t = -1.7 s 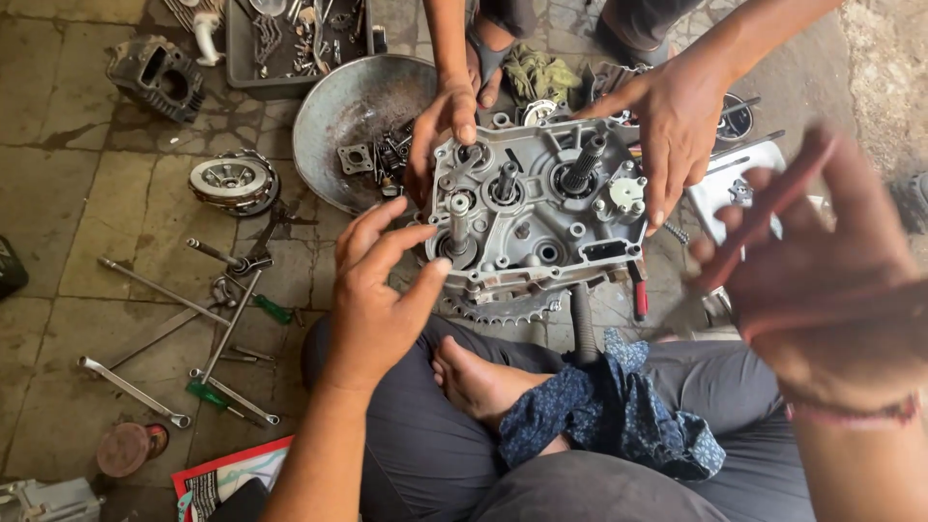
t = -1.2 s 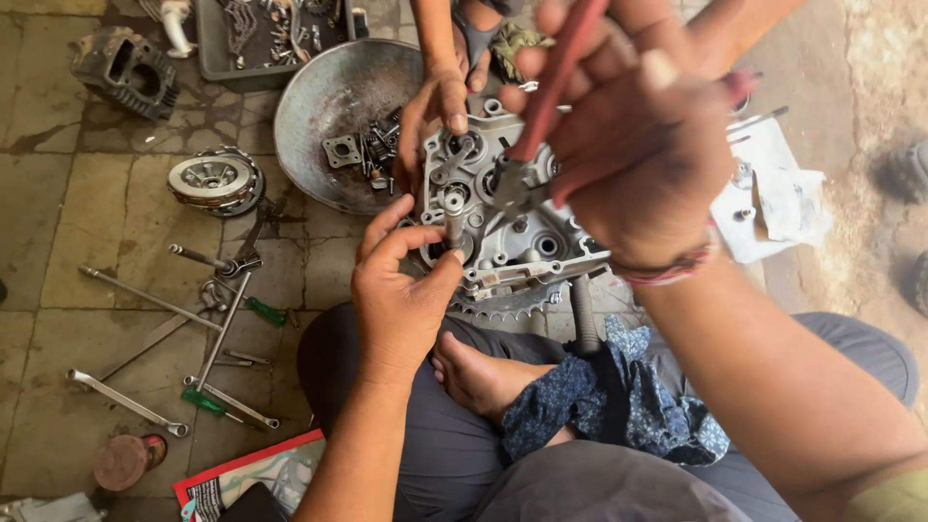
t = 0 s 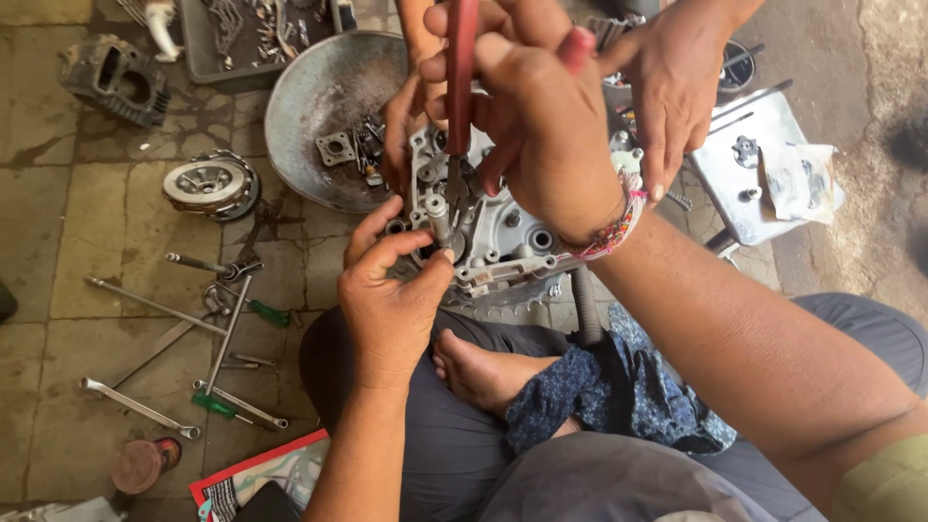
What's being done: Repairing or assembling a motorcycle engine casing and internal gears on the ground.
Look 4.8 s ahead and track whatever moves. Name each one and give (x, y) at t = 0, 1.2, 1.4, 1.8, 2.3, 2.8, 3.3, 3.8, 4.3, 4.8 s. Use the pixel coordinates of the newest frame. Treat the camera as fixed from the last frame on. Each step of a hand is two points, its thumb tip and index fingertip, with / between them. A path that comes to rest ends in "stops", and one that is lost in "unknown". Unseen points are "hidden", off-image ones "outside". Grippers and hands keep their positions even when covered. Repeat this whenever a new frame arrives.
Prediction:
red-handled pliers: (463, 145) (450, 165) (451, 166) (461, 159) (444, 169) (427, 157) (404, 184) (446, 123) (822, 319) (648, 255)
silver engine casing: (508, 215) (496, 220) (498, 221) (494, 220) (493, 216) (497, 218) (486, 215) (496, 205) (515, 191) (529, 190)
left hand: (444, 256)/(431, 236) (439, 258)/(430, 241) (439, 258)/(430, 240) (438, 257)/(434, 239) (419, 240)/(381, 207) (422, 240)/(391, 209) (424, 238)/(395, 212) (420, 238)/(395, 211) (415, 240)/(392, 213) (271, 348)/(263, 336)
right hand: (509, 41)/(457, 13) (476, 173)/(464, 5) (481, 175)/(466, 7) (504, 169)/outside (465, 182)/(440, 12) (430, 183)/(412, 48) (456, 172)/(438, 52) (445, 125)/(441, 55) outside (683, 225)/(664, 212)

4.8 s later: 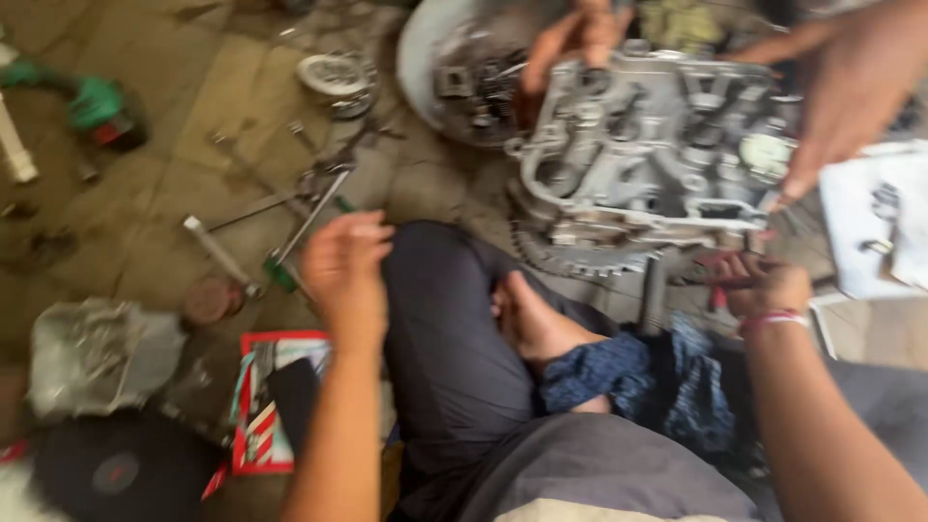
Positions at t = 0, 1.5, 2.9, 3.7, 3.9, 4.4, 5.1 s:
red-handled pliers: (721, 278) (750, 269) stops
green-handled screwdriver: (283, 276) (284, 268) (657, 227) (672, 247) (673, 250) (707, 208) (717, 210)
left hand: (364, 229)/(359, 218) (310, 270)/(278, 279) (621, 252)/(620, 217) (614, 252)/(610, 226) (610, 250)/(608, 226) (578, 202)/(549, 156) (671, 260)/(682, 196)
right hand: (765, 261)/(748, 244) (751, 295)/(757, 282) (644, 273)/(639, 212) (638, 299)/(624, 219) (636, 298)/(623, 220) (666, 240)/(670, 186) (660, 240)/(648, 195)

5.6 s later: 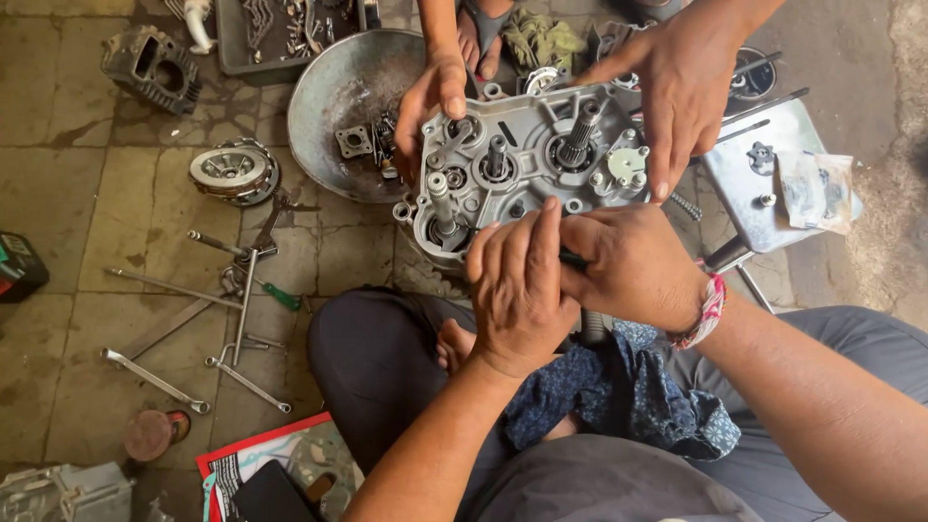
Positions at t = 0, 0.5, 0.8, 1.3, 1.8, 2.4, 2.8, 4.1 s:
green-handled screwdriver: (566, 255) (559, 267) (563, 274) (565, 277) (562, 289) (555, 289) (553, 293) (640, 263)
left hand: (564, 260)/(548, 199) (566, 257)/(547, 218) (570, 272)/(562, 226) (564, 268)/(551, 229) (551, 280)/(557, 240) (551, 282)/(546, 242) (557, 294)/(544, 243) (459, 110)/(475, 115)
right hand: (550, 271)/(563, 249) (545, 285)/(556, 260) (544, 290)/(553, 266) (533, 287)/(539, 262) (536, 294)/(546, 272) (523, 300)/(536, 279) (547, 312)/(550, 277) (637, 272)/(639, 258)

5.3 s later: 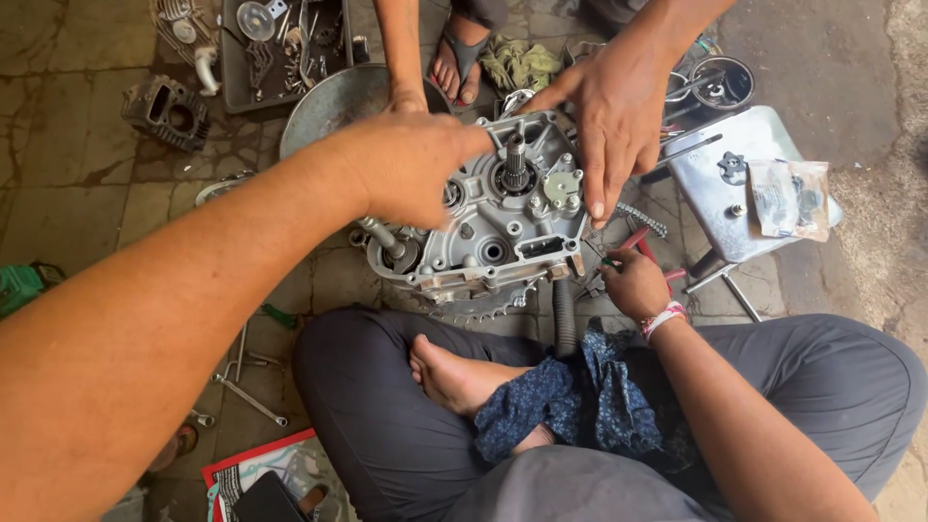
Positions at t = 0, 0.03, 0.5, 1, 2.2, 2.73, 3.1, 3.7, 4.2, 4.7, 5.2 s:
green-handled screwdriver: (610, 262) (611, 262) (612, 262) (609, 262) (528, 327) stops
blue patterned cloth: (573, 402) (573, 402) (573, 402) (573, 402) (580, 413) (712, 415) (546, 446) (535, 436) (425, 268) (443, 362) (396, 280)
left hand: (450, 207)/(467, 169) (457, 205)/(458, 167) (439, 197)/(463, 141) (411, 196)/(452, 175) (358, 330)/(356, 317) (574, 476)/(576, 473) (461, 417)/(456, 391) (465, 405)/(469, 440) (425, 283)/(343, 214) (441, 306)/(353, 215) (432, 287)/(354, 223)
right hand: (604, 267)/(612, 254) (604, 267)/(613, 254) (606, 266)/(613, 253) (603, 267)/(611, 254) (606, 403)/(622, 391) (813, 356)/(819, 333) (539, 423)/(530, 378) (516, 427)/(514, 388) (393, 296)/(430, 254) (409, 457)/(390, 456) (419, 309)/(392, 251)

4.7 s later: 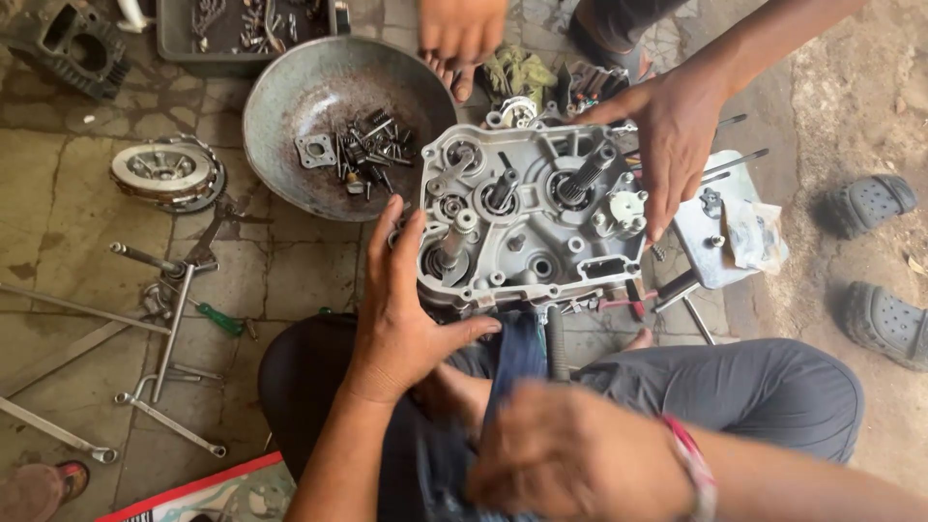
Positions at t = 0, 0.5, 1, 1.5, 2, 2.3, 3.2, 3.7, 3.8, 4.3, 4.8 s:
blue patterned cloth: (500, 384) (442, 290) (535, 254) (500, 272) (582, 238) (587, 247) (578, 245) (632, 387) (542, 353) (578, 355) (578, 355)
silver engine casing: (528, 213) (521, 208) (501, 212) (512, 214) (492, 226) (489, 223) (499, 234) (526, 217) (523, 216) (531, 219) (533, 206)
tool with ribbed dark handle: (555, 344) (555, 344) (555, 344) (555, 344) (555, 344) (555, 344) (555, 344) (555, 344) (555, 344) (546, 275) (533, 261)
left hand: (494, 321)/(411, 210) (474, 299)/(411, 221) (482, 300)/(415, 220) (490, 306)/(409, 223) (493, 317)/(413, 226) (489, 313)/(412, 226) (496, 320)/(417, 229) (490, 311)/(416, 221) (486, 310)/(413, 224) (479, 310)/(404, 222) (475, 301)/(402, 214)
right hand: (516, 502)/(492, 502) (485, 325)/(468, 259) (545, 232)/(545, 165) (545, 297)/(536, 271) (515, 165)/(465, 157) (553, 170)/(551, 174) (491, 206)/(517, 180) (617, 378)/(614, 365) (562, 358)/(596, 353) (546, 304)/(560, 287) (543, 286)/(549, 268)

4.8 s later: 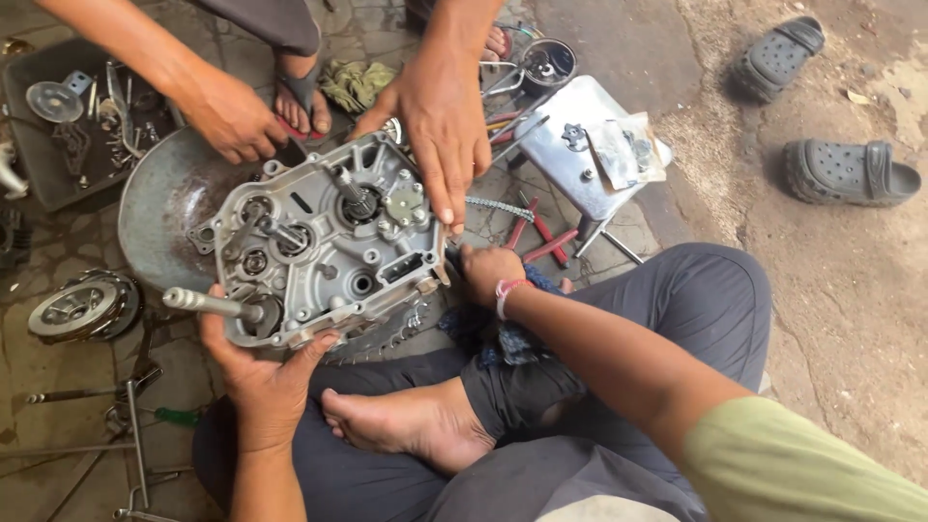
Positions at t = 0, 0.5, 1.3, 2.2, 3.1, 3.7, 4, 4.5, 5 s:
blue patterned cloth: (510, 326) (515, 373) (392, 414) (394, 318) (401, 288) (388, 284) (280, 438) (338, 476) hidden
silver engine casing: (331, 244) (328, 248) (326, 253) (329, 232) (342, 190) (318, 206) (344, 193) stops
left hand: (334, 339)/(221, 293) (334, 342)/(216, 292) (412, 434)/(381, 389) (371, 324)/(394, 290) (378, 299)/(403, 266) (382, 310)/(380, 268) (252, 462)/(208, 458) (313, 475)/(313, 450) (333, 480)/(331, 441)
right hand: (474, 281)/(475, 261) (513, 429)/(509, 379) (473, 344)/(483, 345) (484, 236)/(446, 254) (464, 194)/(429, 192) (473, 332)/(496, 321) (483, 349)/(485, 340) (520, 341)/(519, 326) (465, 293)/(500, 288)

